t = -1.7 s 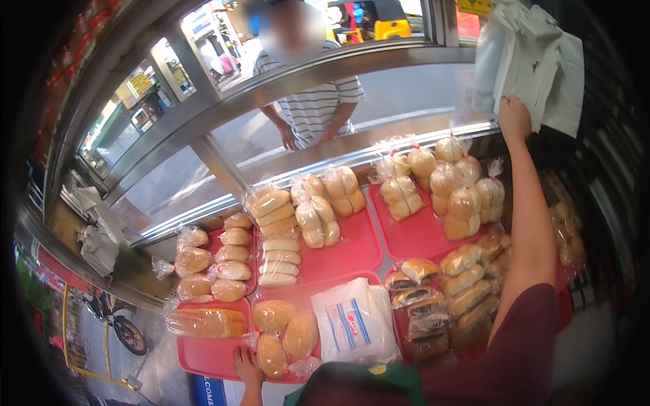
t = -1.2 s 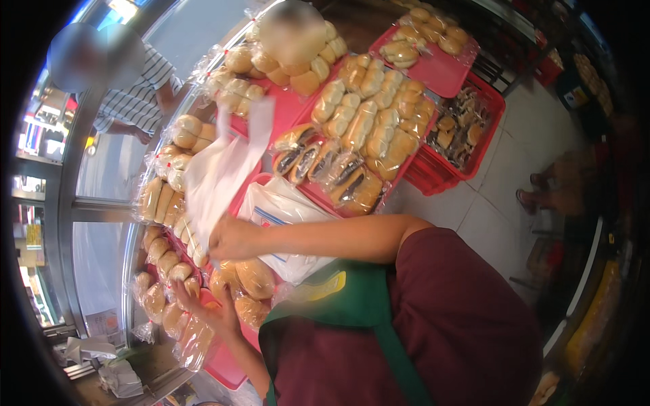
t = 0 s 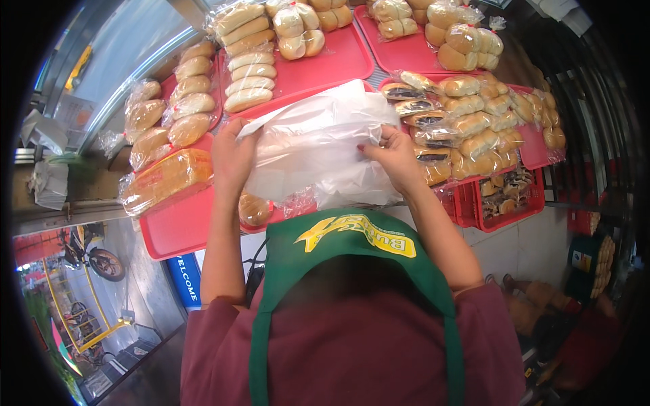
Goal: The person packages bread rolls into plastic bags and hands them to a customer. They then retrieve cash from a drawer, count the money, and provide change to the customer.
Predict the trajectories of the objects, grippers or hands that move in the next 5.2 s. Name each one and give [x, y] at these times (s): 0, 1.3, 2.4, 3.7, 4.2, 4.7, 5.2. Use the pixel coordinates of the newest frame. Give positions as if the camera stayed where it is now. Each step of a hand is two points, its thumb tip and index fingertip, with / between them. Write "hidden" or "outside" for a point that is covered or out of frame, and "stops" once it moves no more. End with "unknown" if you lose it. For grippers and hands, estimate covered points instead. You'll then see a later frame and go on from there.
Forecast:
translucent white plastic bag: [310, 142] [296, 143] [302, 146] [342, 138] [341, 136] [371, 131] [345, 131]
wrapped bread roll: [254, 206] [254, 206] [254, 206] [237, 182] [211, 139] [355, 137] [324, 144]
wrapped bread roll: [243, 140] [243, 140] [243, 140] [243, 140] [243, 140] [243, 140] [257, 136]
left hand: [256, 127]/[257, 130] [325, 150]/[325, 145] [339, 162]/[339, 162] [256, 196]/[226, 169] [173, 178]/[202, 133] [353, 162]/[370, 143] [258, 153]/[256, 115]
right hand: [360, 144]/[359, 136] [339, 150]/[335, 136] [353, 162]/[344, 159] [403, 141]/[385, 123] [384, 137]/[374, 104] [437, 125]/[424, 88] [408, 102]/[371, 48]

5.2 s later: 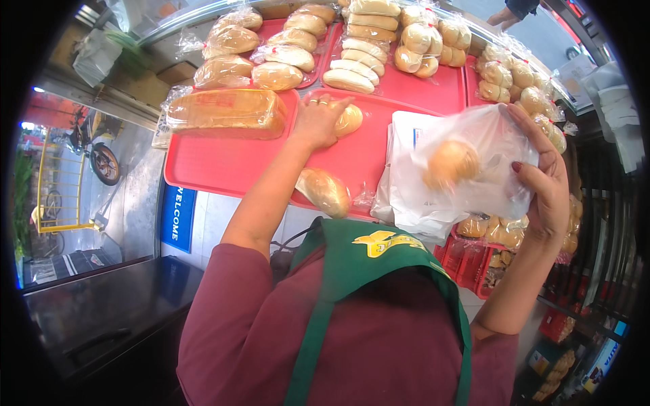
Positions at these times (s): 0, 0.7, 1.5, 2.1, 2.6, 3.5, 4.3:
translucent white plastic bag: [462, 162] [415, 130] [485, 299] outside outside outside outside
wrapped bread roll: [452, 164] [471, 232] [480, 285] hidden hidden hidden hidden
wrapped bread roll: [341, 119] [422, 113] [492, 303] hidden hidden hidden hidden
wrapped bread roll: [324, 191] [324, 191] [369, 177] outside outside outside outside
left hand: [332, 134]/[350, 99] [435, 137]/[443, 106] [334, 185]/[343, 151] [432, 393]/outside outside outside outside
right hand: [521, 169]/[510, 114] [446, 132]/[436, 72] [504, 336]/[531, 298] outside/[457, 403] outside outside outside

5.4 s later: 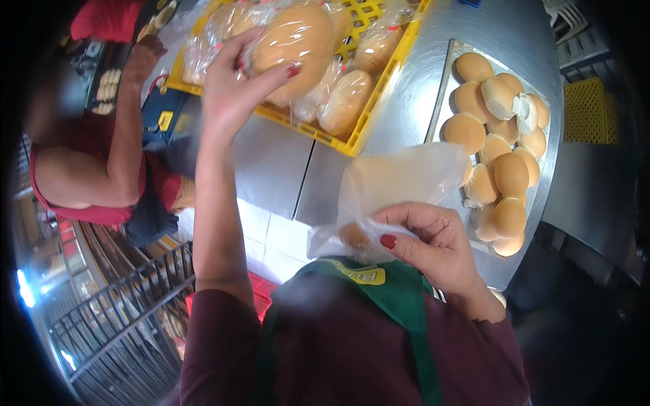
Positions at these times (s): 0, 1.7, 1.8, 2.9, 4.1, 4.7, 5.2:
translucent white plastic bag: [391, 195] outside outside outside hidden hidden hidden
wrapped bread roll: [292, 49] outside outside hidden hidden hidden hidden
left hand: [290, 70]/[261, 31] outside outside outside outside outside outside
right hand: [385, 245]/[368, 219] outside outside outside unknown

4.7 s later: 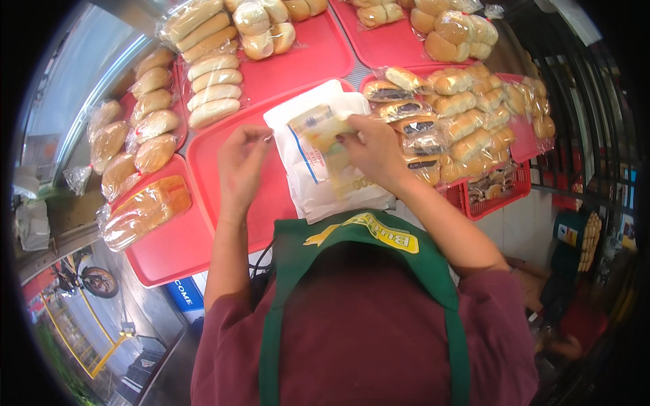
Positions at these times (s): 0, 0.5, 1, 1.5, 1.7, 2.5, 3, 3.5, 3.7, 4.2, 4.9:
yellow 500-peso banknote: [330, 147] [349, 157] [463, 250] [542, 295] [552, 281] [589, 254] [599, 255] [585, 273] [587, 274] [584, 286] [567, 287]
printed pack of white plastic bags: [323, 154] [324, 153] [325, 208] [522, 254] [537, 257] [590, 239] [594, 238] [597, 248] [595, 254] [596, 272] [585, 273]
left hand: [269, 138]/[268, 129] [307, 156]/[302, 147] [278, 211]/[281, 189] [504, 239]/[496, 229] [526, 242]/[520, 237] [587, 229]/[583, 226] [591, 230]/[587, 229] [597, 239]/[593, 239] [595, 243]/[592, 244] [595, 266]/[592, 267] [587, 267]/[585, 267]
right hand: [341, 137]/[341, 130] [349, 157]/[356, 152] [412, 226]/[407, 195] [528, 283]/[527, 269] [538, 279]/[537, 268] [583, 250]/[583, 245] [593, 253]/[593, 250] [581, 275]/[580, 274] [583, 275]/[582, 275] [579, 287]/[579, 288] [562, 287]/[561, 286]

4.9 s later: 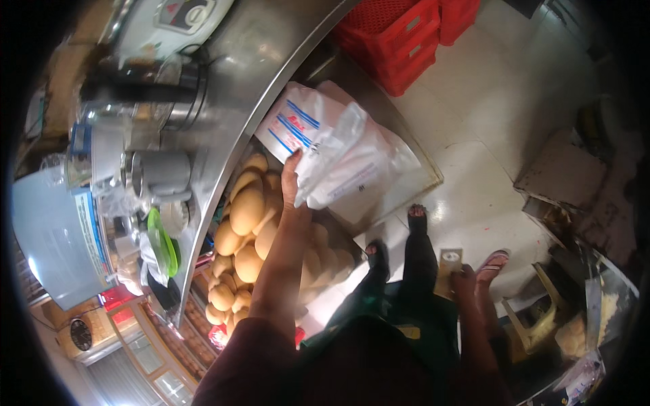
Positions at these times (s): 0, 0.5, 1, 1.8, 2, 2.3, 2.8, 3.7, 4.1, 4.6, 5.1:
yellow 500-peso banknote: [449, 272] [464, 284] [458, 277] [495, 168] [407, 115] [339, 140] stops
printed pack of white plastic bags: [330, 147] [294, 98] [290, 78] [290, 81] [285, 82] [277, 86] [283, 79] [275, 90] [275, 88] [258, 97] [282, 83]
left hand: [296, 153]/[308, 145] [247, 116]/[252, 114] [254, 87]/[254, 89] [278, 73]/[270, 76] [271, 78]/[262, 81] [255, 92]/[244, 96] [258, 90]/[247, 103] [244, 113]/[243, 123] [243, 113]/[241, 124] [229, 132]/[222, 141] [260, 106]/[256, 103]
right hand: [454, 273]/[453, 268] [469, 282]/[470, 277] [463, 280]/[463, 274] [496, 169]/[499, 164] [412, 109]/[410, 100] [344, 131]/[340, 128] [347, 130]/[344, 125] [347, 130]/[346, 125] [348, 130]/[343, 121] stops

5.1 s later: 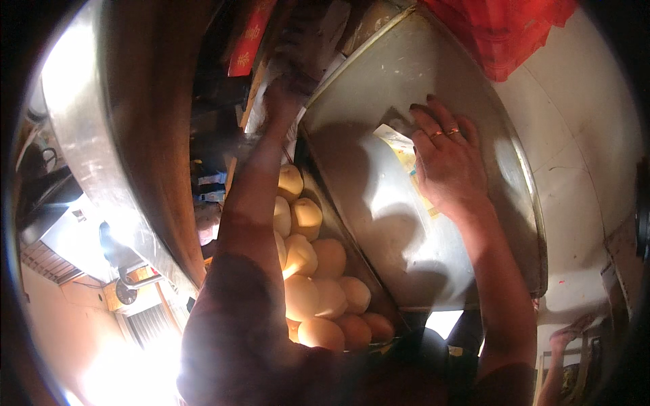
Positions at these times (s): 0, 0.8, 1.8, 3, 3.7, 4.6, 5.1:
yellow 500-peso banknote: [406, 164] [410, 162] [417, 171] [227, 351] [235, 342] [205, 323] [204, 314]
printed pack of white plastic bags: [310, 61] [303, 84] hidden hidden hidden hidden hidden
black cash box with lid: hidden hidden [189, 299] [196, 278] [198, 267] [202, 262] [184, 295]
left hand: [301, 84]/[296, 79] [263, 128]/[259, 120] [342, 109]/[335, 110] [198, 296]/[192, 295] [165, 287]/[169, 283] [132, 258]/[131, 254] [197, 304]/[195, 303]
right hand: [426, 151]/[418, 134] [429, 149]/[419, 127] [434, 166]/[427, 144] [225, 352]/[223, 345] [233, 336]/[223, 335] [198, 320]/[199, 317] [196, 314]/[193, 302]

